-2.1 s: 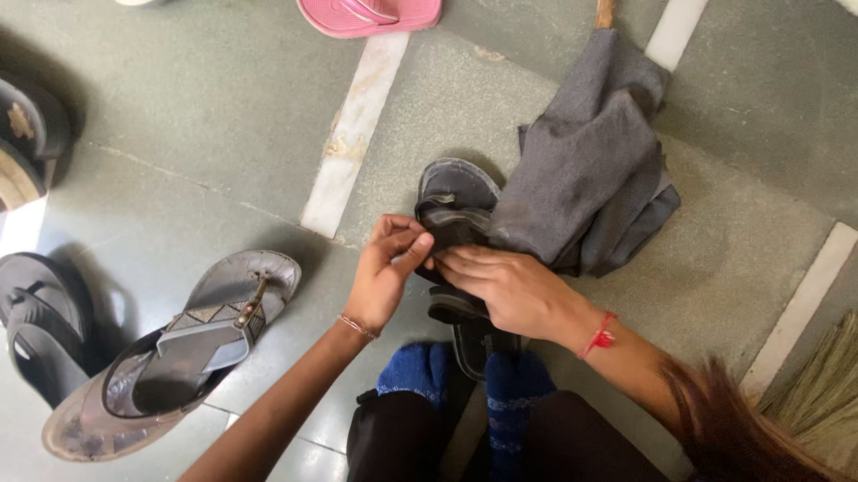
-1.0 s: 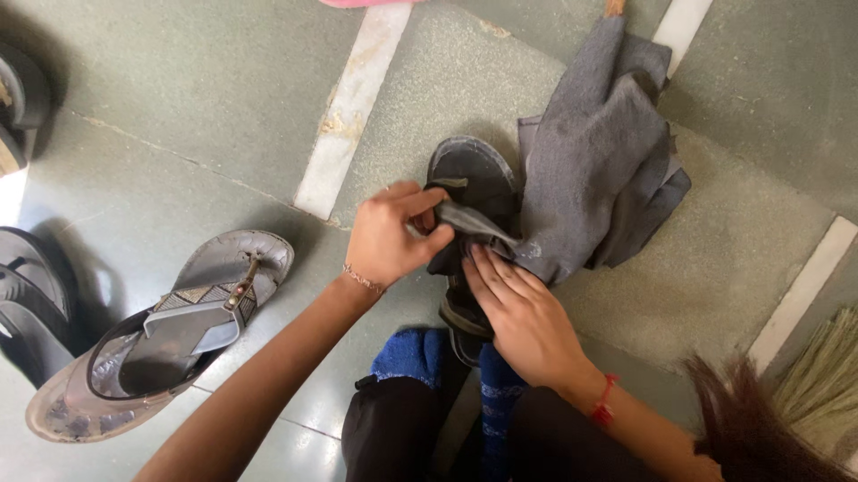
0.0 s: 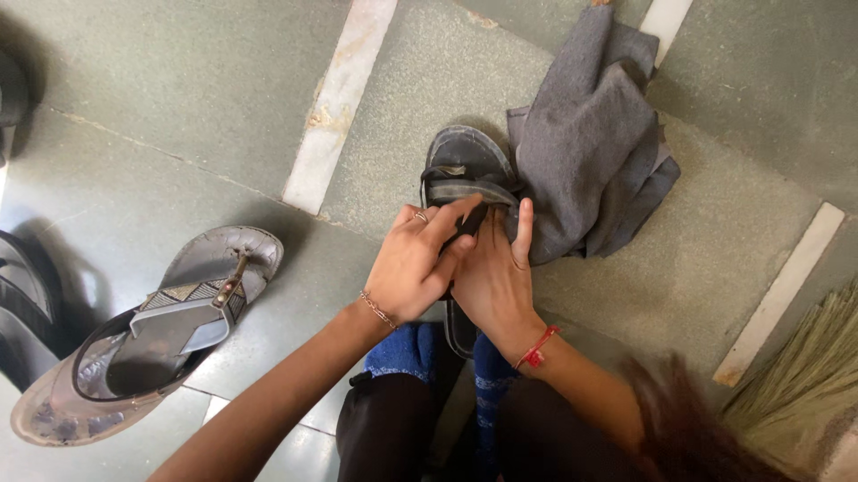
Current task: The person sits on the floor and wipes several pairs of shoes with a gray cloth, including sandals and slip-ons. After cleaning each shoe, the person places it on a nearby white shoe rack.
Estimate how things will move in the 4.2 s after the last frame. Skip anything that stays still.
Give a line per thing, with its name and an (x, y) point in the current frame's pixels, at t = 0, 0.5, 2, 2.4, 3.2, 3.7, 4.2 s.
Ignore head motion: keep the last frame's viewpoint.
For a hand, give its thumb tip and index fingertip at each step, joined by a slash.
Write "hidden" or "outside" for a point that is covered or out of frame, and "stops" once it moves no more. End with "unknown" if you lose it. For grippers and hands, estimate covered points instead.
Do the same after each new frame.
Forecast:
black sandal with gray straps: (469, 230) (474, 228) (483, 227) stops
gray cloth on a wooden stick: (593, 150) (593, 150) (593, 150) (593, 150) (639, 167) (632, 171) (592, 158)
left hand: (468, 240)/(476, 197) (466, 226)/(472, 201) (479, 227)/(478, 240) (450, 221)/(449, 221) (423, 243)/(439, 234) (440, 254)/(457, 243) (450, 283)/(467, 222)
right hand: (454, 247)/(465, 211) (448, 253)/(486, 211) (441, 241)/(459, 200) (461, 293)/(500, 256) (720, 176)/(740, 153) (690, 197)/(652, 125) (604, 170)/(637, 76)

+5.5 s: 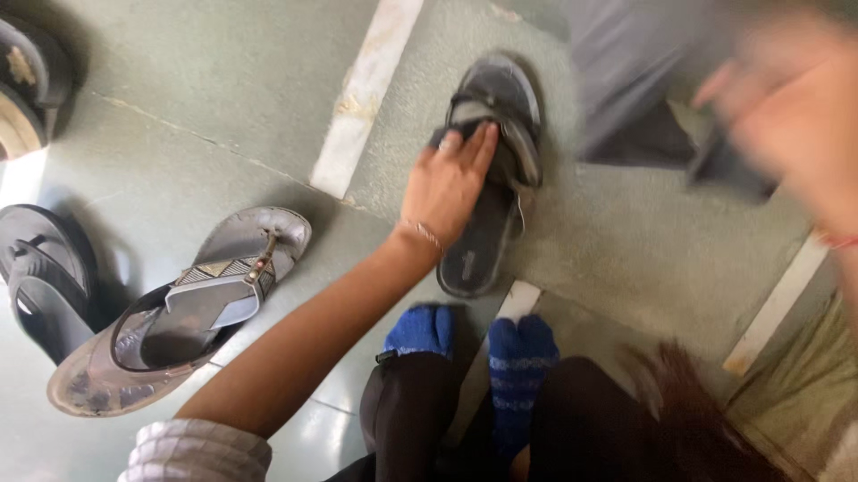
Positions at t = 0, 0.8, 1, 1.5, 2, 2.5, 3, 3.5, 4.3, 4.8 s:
black sandal with gray straps: (491, 174) (470, 175) (465, 180) (468, 175) (461, 184) (468, 183) (482, 191) (479, 213) (469, 210) (482, 206)
gray cloth on a wooden stick: (650, 87) (578, 102) (550, 104) (567, 147) (641, 100) (596, 159) (545, 223) (504, 239) (520, 265) (537, 260)
left hand: (464, 174)/(490, 121) (456, 161)/(484, 123) (458, 156)/(481, 125) (454, 159)/(484, 120) (447, 167)/(472, 129) (445, 179)/(469, 131) (451, 214)/(442, 198) (455, 228)/(460, 208) (441, 214)/(464, 182) (458, 214)/(473, 177)
right hand: (648, 139)/(641, 90) (589, 174)/(605, 176) (556, 164)/(562, 123) (602, 188)/(622, 193) (644, 164)/(653, 160) (628, 231)/(645, 154) (500, 279)/(480, 246) (486, 304)/(470, 277) (471, 298)/(459, 267) (478, 298)/(464, 269)

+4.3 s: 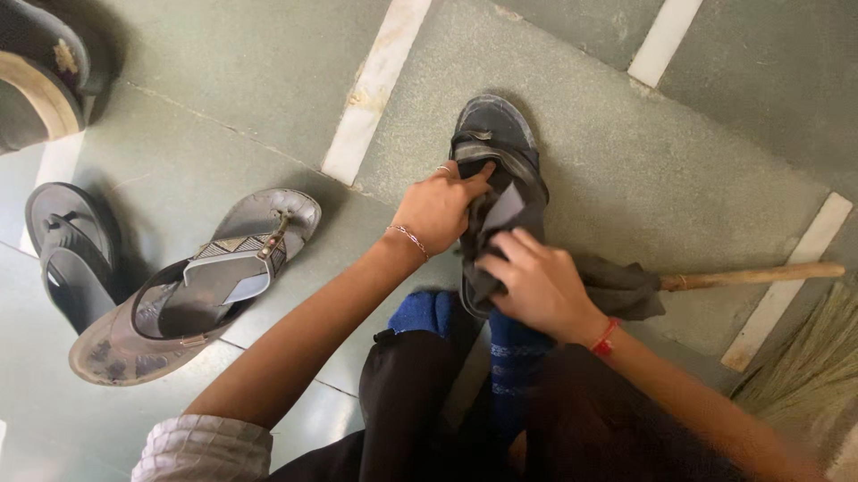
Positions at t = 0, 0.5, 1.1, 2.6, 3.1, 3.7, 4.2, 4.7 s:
black sandal with gray straps: (495, 198) (508, 195) (506, 193) (493, 215) (489, 209) (486, 194) (489, 205) (482, 159)
gray cloth on a wooden stick: (543, 254) (540, 257) (522, 284) (548, 110) (531, 118) (603, 171) (834, 323) (834, 323)
left hand: (466, 201)/(492, 170) (483, 202)/(500, 166) (487, 204)/(505, 172) (509, 295)/(526, 240) (517, 291)/(531, 228) (525, 281)/(514, 214) (509, 263)/(498, 209) (485, 250)/(464, 203)
right hand: (492, 284)/(482, 254) (499, 284)/(487, 255) (496, 299)/(476, 267) (509, 146)/(456, 127) (493, 157)/(445, 141) (537, 196)/(535, 146) (560, 216)/(589, 185) (509, 242)/(527, 218)

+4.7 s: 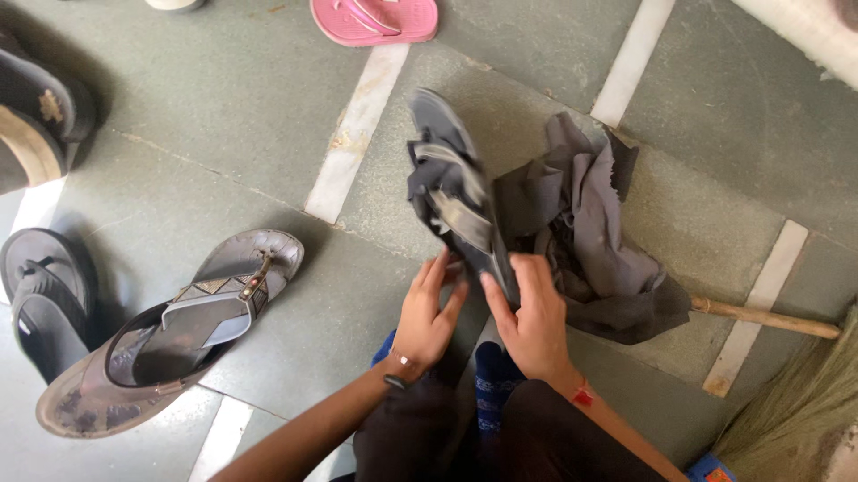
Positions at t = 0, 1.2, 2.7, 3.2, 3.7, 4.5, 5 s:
black sandal with gray straps: (459, 201) outside hidden hidden hidden hidden hidden
left hand: (465, 287)/(444, 242) (597, 198)/(616, 81) unknown
right hand: (486, 280)/(502, 256) (657, 242)/(696, 135) unknown

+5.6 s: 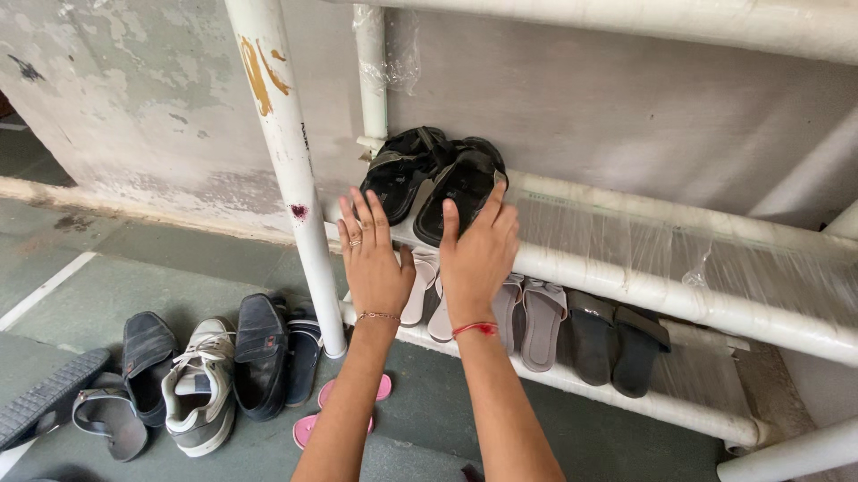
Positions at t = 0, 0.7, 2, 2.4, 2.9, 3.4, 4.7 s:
black loafer with a red tag: (260, 355) (260, 355) (260, 355) (260, 355) (260, 355) (260, 355) (265, 421)
left hand: (403, 251)/(365, 195) (404, 255)/(387, 203) (385, 288)/(389, 226) (342, 340)/(374, 273) (286, 433)/(297, 360) outside/(267, 422) outside/(250, 463)
right hand: (444, 212)/(484, 189) (412, 249)/(419, 210) (438, 275)/(451, 220) (485, 284)/(486, 229) (500, 283)/(519, 274) (375, 360)/(338, 325) outside/(293, 478)

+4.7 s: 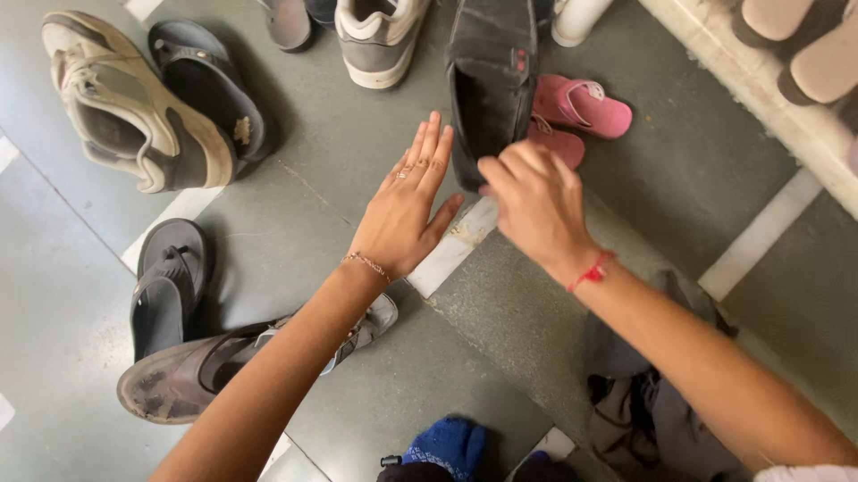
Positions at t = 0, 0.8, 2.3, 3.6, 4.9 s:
gray cloth on a wooden stick: (657, 388) (657, 388) (657, 388) (679, 343) (684, 345)
black loafer with a red tag: (491, 74) (594, 313) (576, 327) (583, 312) (586, 317)
left hand: (458, 202)/(447, 125) (544, 380)/(570, 353) (522, 402)/(548, 379) (553, 365)/(542, 263) (552, 361)/(539, 261)
right hand: (487, 184)/(487, 170) (542, 415)/(539, 401) (607, 390)/(626, 364) (629, 299)/(612, 275) (634, 337)/(621, 298)

